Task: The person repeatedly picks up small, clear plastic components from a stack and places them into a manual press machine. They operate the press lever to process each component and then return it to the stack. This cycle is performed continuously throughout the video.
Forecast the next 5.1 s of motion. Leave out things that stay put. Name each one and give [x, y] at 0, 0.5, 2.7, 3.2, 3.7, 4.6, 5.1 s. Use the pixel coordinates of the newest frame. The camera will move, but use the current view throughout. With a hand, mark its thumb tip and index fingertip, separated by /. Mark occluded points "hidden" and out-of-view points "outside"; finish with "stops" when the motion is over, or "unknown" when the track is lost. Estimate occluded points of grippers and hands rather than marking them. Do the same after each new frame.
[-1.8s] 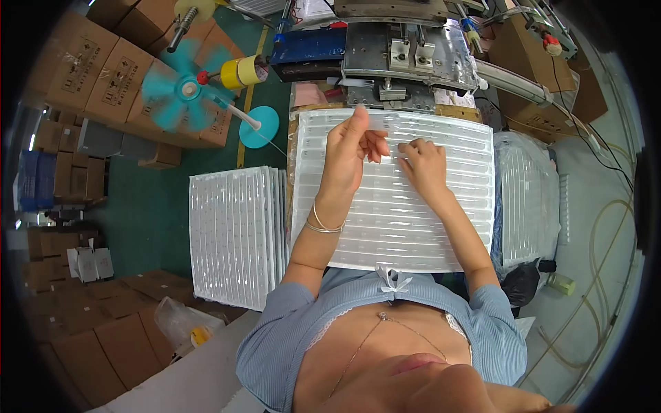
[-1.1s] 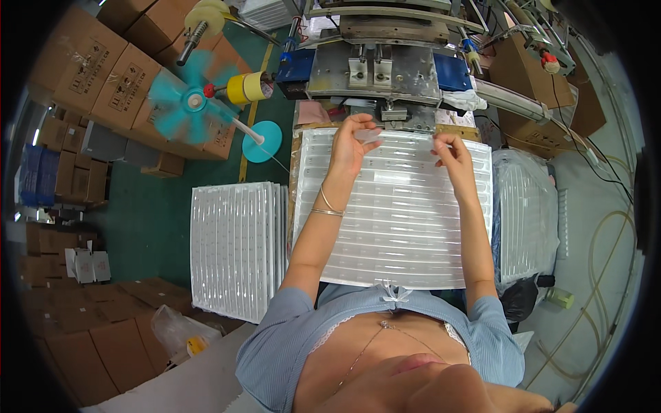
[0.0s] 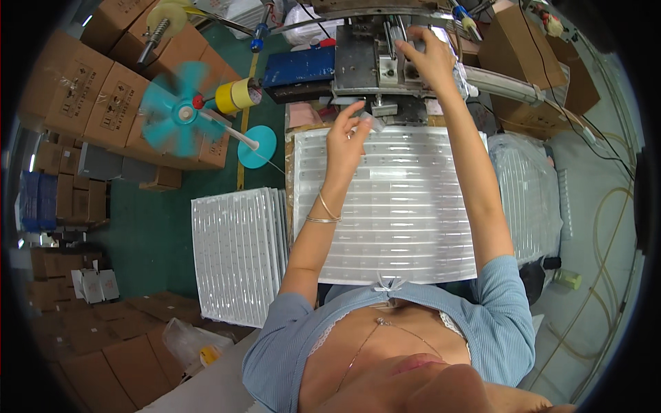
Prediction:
small clear plastic component: [371, 122] [381, 162] hidden hidden hidden hidden hidden
small clear plastic component: [415, 46] hidden [384, 56] [383, 132] [376, 139] hidden hidden
small clear plastic component: hidden hidden [428, 53] [429, 54] hidden hidden [383, 67]
small clear plastic component: hidden hidden hidden hidden [438, 171] [444, 104] [407, 50]
left hand: [370, 119]/[363, 108] [378, 175]/[383, 169] [395, 77]/[388, 57] [389, 140]/[384, 128] [363, 132]/[377, 131] [384, 80]/[373, 68] [387, 74]/[380, 59]
right hand: [398, 44]/[412, 32] [402, 41]/[415, 38] [418, 58]/[424, 49] [419, 63]/[434, 46] [440, 177]/[440, 167] [449, 115]/[450, 102] [402, 49]/[405, 42]

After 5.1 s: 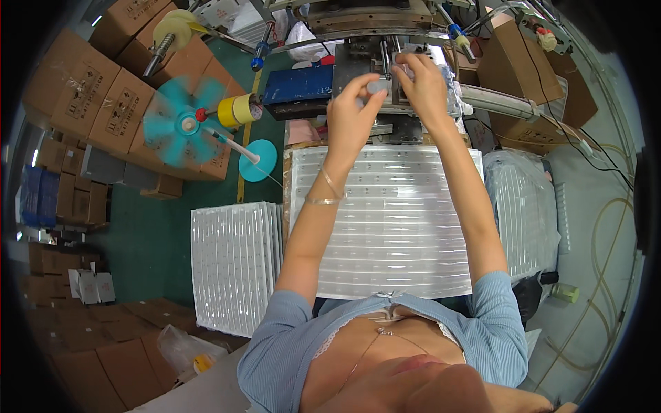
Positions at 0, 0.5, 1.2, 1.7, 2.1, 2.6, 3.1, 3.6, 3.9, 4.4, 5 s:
small clear plastic component: [378, 87] [379, 127] [415, 174] [419, 183] hidden hidden hidden hidden hidden hidden hidden
small clear plastic component: [403, 69] [417, 69] hidden hidden hidden hidden [385, 131] [421, 180] hidden hidden hidden
small clear plastic component: hidden hidden [450, 190] [475, 170] [486, 149] [468, 112] [400, 62] hidden hidden hidden hidden
small clear plastic component: hidden hidden hidden hidden hidden hidden hidden hidden [465, 191] [488, 157] [451, 107]
left hand: [382, 94]/[376, 78] [376, 133]/[368, 112] [409, 162]/[399, 167] [408, 194]/[415, 190] [429, 195]/[435, 192] [413, 88]/[407, 69] [376, 129]/[376, 127] [425, 192]/[422, 189] [422, 195]/[425, 193] [417, 184]/[421, 182] [380, 86]/[368, 71]
right hand: [397, 68]/[401, 61] [404, 73]/[419, 55] [451, 194]/[450, 186] [470, 172]/[476, 168] [489, 153]/[489, 145] [472, 121]/[473, 110] [391, 63]/[396, 57] [459, 139]/[464, 127] [466, 196]/[467, 187] [487, 162]/[491, 159] [455, 117]/[458, 106]

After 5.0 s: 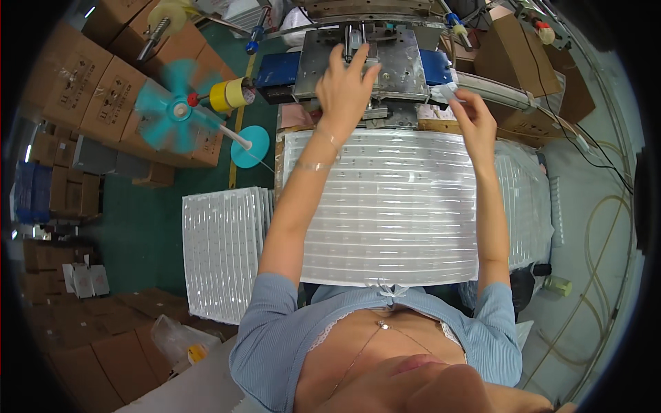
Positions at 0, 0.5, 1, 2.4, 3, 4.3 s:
small clear plastic component: hidden [373, 104] [446, 167] hidden hidden hidden
small clear plastic component: [448, 93] [400, 46] hidden hidden hidden [453, 160]
small clear plastic component: hidden hidden hidden [484, 162] [460, 101] hidden
left hand: [377, 70]/[365, 54] [379, 108]/[374, 89] [440, 178]/[443, 173] [447, 178]/[456, 174] [366, 100]/[360, 84] [450, 176]/[452, 173]
right hand: [452, 103]/[456, 93] [391, 47]/[396, 41] [423, 61]/[431, 56] [483, 169]/[490, 163] [467, 109]/[465, 98] [477, 120]/[480, 112]

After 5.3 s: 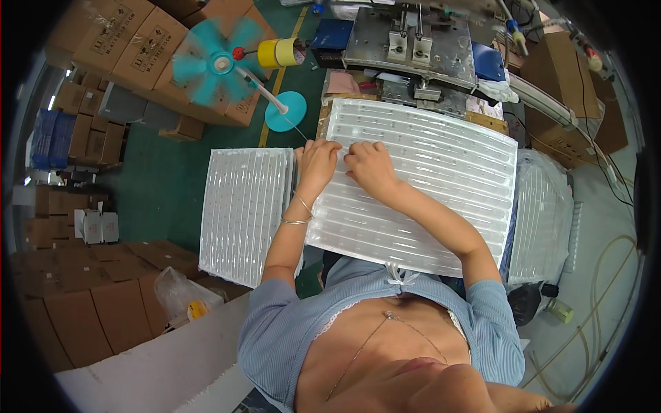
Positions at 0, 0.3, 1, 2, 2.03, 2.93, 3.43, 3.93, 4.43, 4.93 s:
small clear plastic component: [347, 165] [371, 156] [480, 49] hidden hidden hidden [427, 59] [345, 135] hidden hidden
small clear plastic component: hidden hidden hidden [367, 153] [366, 153] [466, 93] [459, 39] hidden hidden hidden
small clear plastic component: hidden hidden hidden hidden hidden hidden hidden hidden [416, 149] [483, 129]
left hand: [333, 153]/[338, 148] [343, 157]/[348, 156] [465, 47]/[458, 30] [326, 99]/[336, 94] [328, 100]/[338, 94] [423, 61]/[417, 50] [428, 67]/[429, 53] [341, 144]/[344, 136] [366, 160]/[373, 150] [360, 158]/[366, 145]
right hand: [353, 171]/[351, 165] [375, 160]/[376, 151] [480, 55]/[487, 49] [368, 162]/[368, 152] [367, 162]/[367, 153] [471, 104]/[473, 94] [454, 37]/[458, 31] [430, 121]/[435, 107] [410, 153]/[415, 145] [481, 136]/[486, 132]

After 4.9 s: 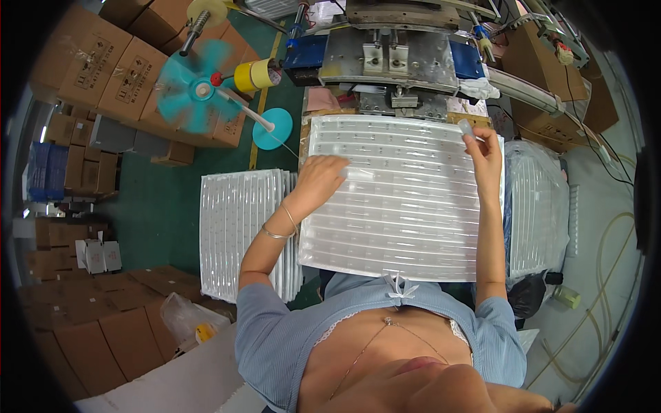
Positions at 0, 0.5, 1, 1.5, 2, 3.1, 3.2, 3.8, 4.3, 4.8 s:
small clear plastic component: hidden hidden [316, 122] [343, 171] hidden hidden hidden hidden hidden hidden
small clear plastic component: [467, 129] [461, 65] [444, 46] hidden hidden [371, 91] [370, 96] [365, 168] hidden hidden
small clear plastic component: hidden hidden hidden [390, 174] [405, 144] [436, 39] [438, 41] hidden hidden hidden
small clear plastic component: hidden hidden hidden hidden hidden hidden hidden [406, 176] [459, 139] [477, 105]
left hand: [344, 173]/[349, 159] [416, 40]/[411, 24] [313, 119]/[315, 115] [343, 181]/[350, 173] [353, 141]/[365, 127] [381, 99]/[370, 74] [379, 107]/[369, 85] [355, 180]/[364, 164] [389, 175]/[398, 165] [409, 88]/[402, 59]
right hand: [465, 137]/[470, 132] [452, 70]/[455, 58] [433, 45]/[442, 30] [391, 179]/[392, 171] [401, 151]/[410, 149] [427, 38]/[433, 28] [428, 41]/[435, 30] [407, 182]/[408, 175] [455, 144]/[459, 143] [484, 109]/[485, 102]

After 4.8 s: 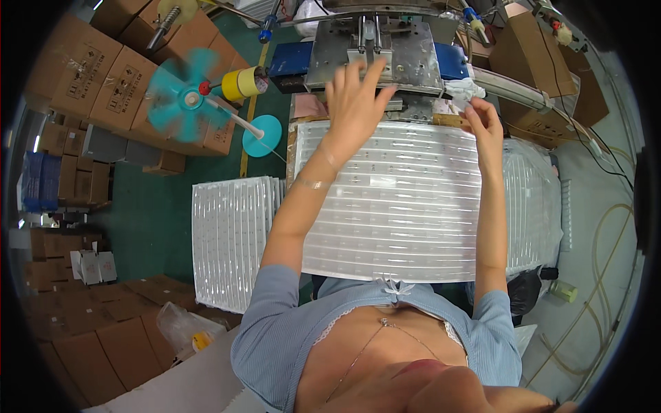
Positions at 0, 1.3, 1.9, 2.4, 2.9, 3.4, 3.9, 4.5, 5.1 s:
small clear plastic component: hidden [369, 127] [382, 127] [355, 123] hidden hidden hidden hidden hidden
small clear plastic component: [462, 105] hidden hidden hidden hidden [386, 103] [390, 174] hidden hidden
small clear plastic component: hidden hidden [420, 169] [431, 113] [451, 60] [423, 43] hidden hidden hidden
small clear plastic component: hidden hidden hidden hidden hidden hidden [428, 181] [467, 135] [450, 71]
left hand: [391, 92]/[384, 64] [377, 132]/[370, 118] [370, 120]/[380, 116] [361, 121]/[367, 110] [412, 51]/[402, 36] [383, 106]/[380, 89] [376, 185]/[387, 177] [397, 186]/[405, 178] [402, 45]/[389, 29]
right hand: [469, 109]/[469, 102] [427, 86]/[435, 81] [413, 173]/[420, 167] [436, 119]/[437, 114] [438, 66]/[447, 61] [411, 45]/[423, 34] [429, 186]/[429, 178] [459, 139]/[461, 131] [439, 75]/[446, 67]

